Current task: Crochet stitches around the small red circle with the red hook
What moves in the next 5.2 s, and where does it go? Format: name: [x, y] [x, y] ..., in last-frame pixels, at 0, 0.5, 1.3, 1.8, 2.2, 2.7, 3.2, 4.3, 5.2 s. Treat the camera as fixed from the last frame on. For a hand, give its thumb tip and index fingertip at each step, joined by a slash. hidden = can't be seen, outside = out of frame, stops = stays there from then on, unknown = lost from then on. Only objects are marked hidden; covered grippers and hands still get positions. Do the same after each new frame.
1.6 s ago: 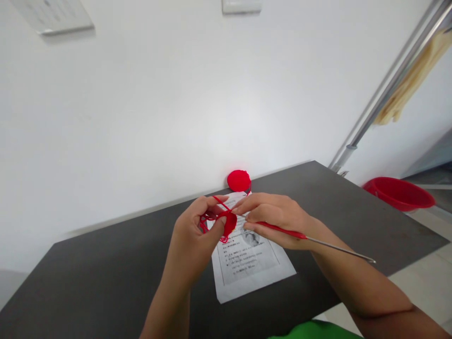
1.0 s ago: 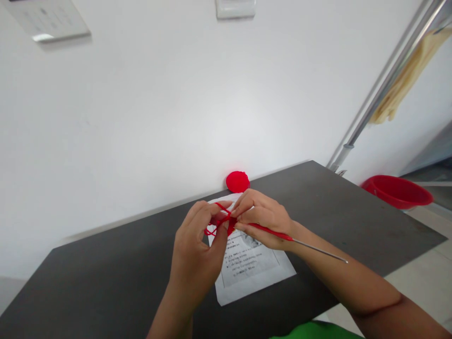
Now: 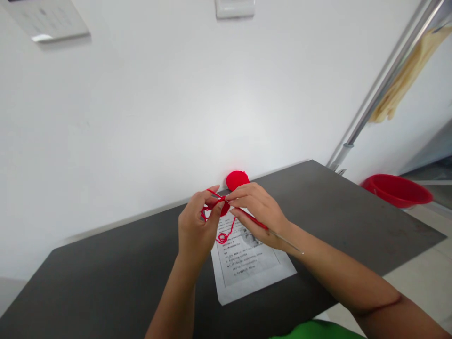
red-handled crochet hook: [262, 225] [283, 213] [283, 214] [267, 201] [275, 221] [268, 231] [272, 225] [267, 228] [287, 232]
small red crocheted circle: [222, 207] [226, 210] [226, 212] [224, 221] [222, 219] [218, 228] [227, 226] [217, 227] [198, 228]
left hand: [218, 201]/[218, 188] [220, 206]/[221, 211] [221, 207]/[221, 212] [227, 214]/[225, 204] [226, 213]/[225, 205] [225, 218]/[226, 202] [233, 218]/[230, 195] [228, 217]/[231, 196] [209, 221]/[221, 210]
right hand: [232, 212]/[228, 210] [246, 213]/[242, 216] [247, 214]/[243, 220] [242, 206]/[238, 206] [240, 223]/[237, 224] [238, 228]/[230, 228] [237, 223]/[232, 223] [232, 225]/[227, 222] [251, 242]/[240, 241]

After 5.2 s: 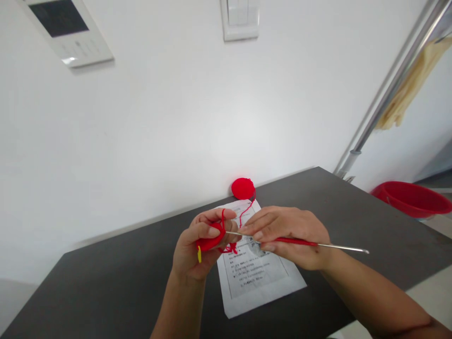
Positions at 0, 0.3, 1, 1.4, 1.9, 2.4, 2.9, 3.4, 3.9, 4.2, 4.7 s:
red-handled crochet hook: [299, 242] [300, 237] [289, 241] [289, 220] [292, 216] [301, 216] [310, 223] [299, 240] [284, 246] [267, 243] [283, 224]
small red crocheted circle: [211, 236] [211, 235] [231, 235] [232, 231] [234, 238] [239, 238] [239, 236] [241, 231] [238, 229] [240, 218] [231, 217]
left hand: [221, 229]/[233, 218] [221, 231]/[230, 223] [243, 229]/[238, 203] [233, 220]/[232, 213] [236, 227]/[234, 213] [240, 228]/[239, 214] [238, 225]/[238, 214] [240, 224]/[250, 226] [238, 217]/[231, 199] [239, 209]/[232, 195] [229, 211]/[232, 211]
right hand: [264, 251]/[253, 250] [266, 249]/[258, 250] [253, 238]/[243, 236] [258, 225]/[252, 224] [263, 222]/[257, 224] [271, 225]/[265, 230] [269, 229]/[267, 235] [257, 233]/[251, 238] [249, 235]/[238, 224] [241, 225]/[235, 221] [251, 221]/[243, 221]

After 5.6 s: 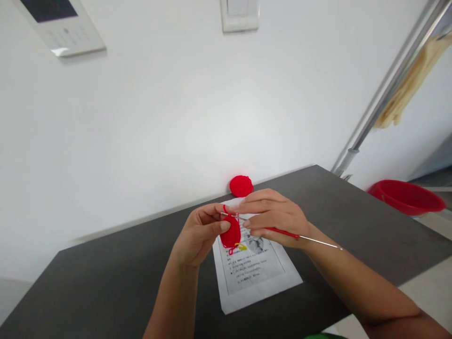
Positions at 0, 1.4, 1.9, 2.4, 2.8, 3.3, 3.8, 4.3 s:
red-handled crochet hook: [284, 233] [281, 225] [266, 232] [277, 238] [284, 245] [294, 233] [289, 240] [283, 213]
small red crocheted circle: [230, 232] [227, 225] [227, 216] [223, 237] [222, 238] [210, 238] [228, 237] [232, 234]
left hand: [233, 224]/[231, 215] [231, 214]/[228, 196] [232, 210]/[222, 189] [231, 230]/[241, 209] [230, 229]/[236, 201] [219, 231]/[234, 210] [243, 231]/[237, 209] [231, 218]/[229, 205]
right hand: [252, 235]/[243, 231] [248, 226]/[242, 226] [238, 219]/[232, 217] [241, 238]/[235, 235] [246, 241]/[238, 235] [260, 242]/[250, 239] [256, 240]/[244, 237] [258, 217]/[252, 215]

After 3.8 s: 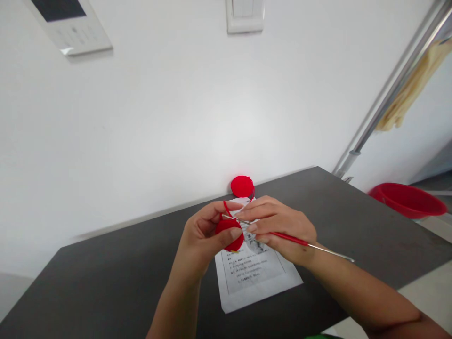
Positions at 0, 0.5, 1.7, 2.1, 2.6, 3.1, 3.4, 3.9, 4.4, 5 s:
red-handled crochet hook: [291, 238] [285, 212] [303, 217] [308, 227] [300, 249] [281, 245] [268, 239] [283, 228] [280, 204] [283, 225]
small red crocheted circle: [230, 235] [233, 232] [235, 237] [233, 234] [232, 228] [239, 226] [232, 212] [230, 209] [237, 225] [230, 225]
left hand: [245, 230]/[239, 208] [233, 217]/[231, 204] [235, 225]/[234, 210] [231, 222]/[231, 209] [232, 224]/[233, 222] [241, 214]/[234, 197] [231, 209]/[230, 199] [225, 206]/[227, 203] [237, 217]/[234, 205] [233, 212]/[233, 203]
right hand: [258, 239]/[246, 236] [260, 216]/[254, 214] [272, 226]/[263, 230] [264, 227]/[259, 232] [256, 239]/[246, 240] [246, 231]/[242, 230] [240, 222]/[236, 219] [250, 220]/[242, 220] [253, 211]/[249, 213] [247, 224]/[241, 225]

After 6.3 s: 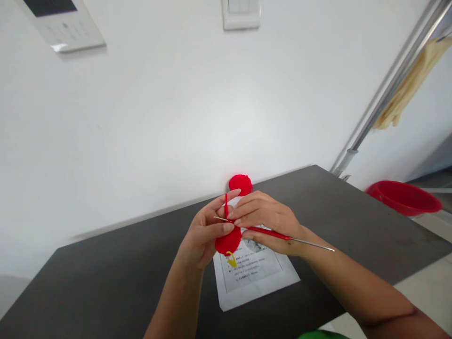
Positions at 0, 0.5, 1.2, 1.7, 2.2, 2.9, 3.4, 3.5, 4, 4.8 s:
red-handled crochet hook: [275, 234] [288, 230] [296, 233] [283, 223] [283, 231] [286, 215] [300, 215] [303, 218] [293, 241] [268, 240]
small red crocheted circle: [228, 239] [211, 242] [207, 243] [226, 243] [232, 244] [231, 235] [232, 236] [232, 235] [235, 232] [230, 216]
left hand: [234, 226]/[238, 197] [219, 229]/[238, 193] [217, 236]/[239, 209] [233, 233]/[229, 192] [239, 236]/[230, 184] [229, 220]/[221, 188] [231, 220]/[222, 190] [231, 219]/[222, 190] [233, 223]/[228, 196] [234, 210]/[213, 179]
right hand: [243, 238]/[234, 230] [256, 241]/[244, 235] [264, 250]/[252, 244] [250, 233]/[243, 226] [248, 236]/[236, 233] [256, 222]/[247, 221] [265, 219]/[257, 230] [264, 220]/[257, 231] [250, 232]/[242, 232] [240, 223]/[236, 220]

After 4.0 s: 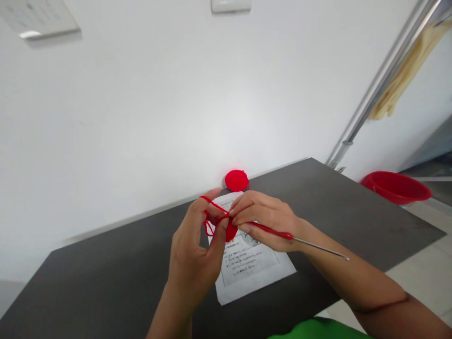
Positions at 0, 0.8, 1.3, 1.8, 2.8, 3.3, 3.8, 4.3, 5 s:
red-handled crochet hook: [285, 235] [261, 236] [285, 206] [275, 221] [256, 238] [276, 234] [285, 219] [283, 230] [284, 214]
small red crocheted circle: [227, 229] [222, 212] [222, 217] [223, 225] [224, 214] [205, 236] [202, 239] [221, 234] [219, 236]
left hand: [225, 220]/[219, 192] [226, 206]/[204, 175] [220, 211]/[220, 195] [224, 216]/[220, 183] [232, 208]/[212, 177] [213, 226]/[228, 193] [209, 226]/[221, 198] [228, 222]/[219, 185] [220, 218]/[215, 199]
right hand: [242, 228]/[233, 229] [232, 219]/[227, 217] [246, 212]/[244, 214] [240, 227]/[229, 224] [231, 221]/[226, 219] [240, 236]/[230, 232] [256, 232]/[245, 228] [248, 236]/[237, 231] [251, 222]/[242, 219]

